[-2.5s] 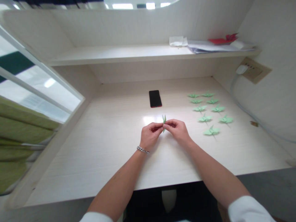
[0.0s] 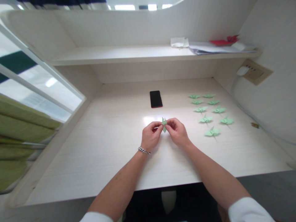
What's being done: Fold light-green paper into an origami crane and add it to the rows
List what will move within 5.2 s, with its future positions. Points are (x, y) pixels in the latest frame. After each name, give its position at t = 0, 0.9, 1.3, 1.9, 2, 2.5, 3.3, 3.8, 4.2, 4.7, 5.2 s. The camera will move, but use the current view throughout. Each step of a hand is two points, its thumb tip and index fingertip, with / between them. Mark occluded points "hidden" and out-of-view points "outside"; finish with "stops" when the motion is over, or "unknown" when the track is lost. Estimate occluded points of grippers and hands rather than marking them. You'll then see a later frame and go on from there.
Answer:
light-green folded origami paper: (164, 125) (166, 127) (167, 127) (166, 127) (166, 128) (165, 130) (165, 133) stops
left hand: (164, 126)/(163, 124) (166, 128)/(162, 123) (166, 129)/(163, 124) (167, 129)/(164, 125) (167, 129)/(165, 126) (167, 129)/(165, 130) (168, 130)/(166, 132) (168, 131)/(165, 132) stops
right hand: (165, 125)/(166, 124) (166, 125)/(171, 124) (167, 124)/(171, 123) (165, 125)/(170, 123) (165, 125)/(169, 120) (166, 125)/(168, 120) (166, 126)/(169, 120) (166, 126)/(170, 121) stops

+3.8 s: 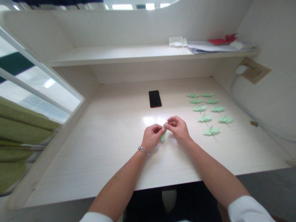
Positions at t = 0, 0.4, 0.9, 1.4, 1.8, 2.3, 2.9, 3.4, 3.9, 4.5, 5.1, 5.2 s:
light-green folded origami paper: (164, 133) (164, 134) (164, 134) (165, 133) (165, 133) (168, 128) (167, 125) (163, 132) (163, 133) (162, 124) stops
left hand: (167, 130)/(165, 132) (166, 130)/(164, 133) (167, 130)/(164, 133) (168, 131)/(165, 134) (167, 130)/(165, 133) (170, 132)/(168, 134) (165, 127)/(164, 127) (163, 128)/(161, 132) (161, 124)/(159, 123) (163, 127)/(158, 124) (163, 128)/(160, 125) (163, 129)/(161, 126)
right hand: (165, 126)/(169, 121) (165, 125)/(170, 121) (166, 125)/(170, 121) (167, 124)/(171, 121) (165, 126)/(167, 121) (169, 122)/(173, 118) (169, 121)/(172, 115) (163, 129)/(163, 130) (163, 131)/(163, 132) (163, 126)/(165, 124) (164, 128)/(164, 124) (164, 129)/(164, 126)

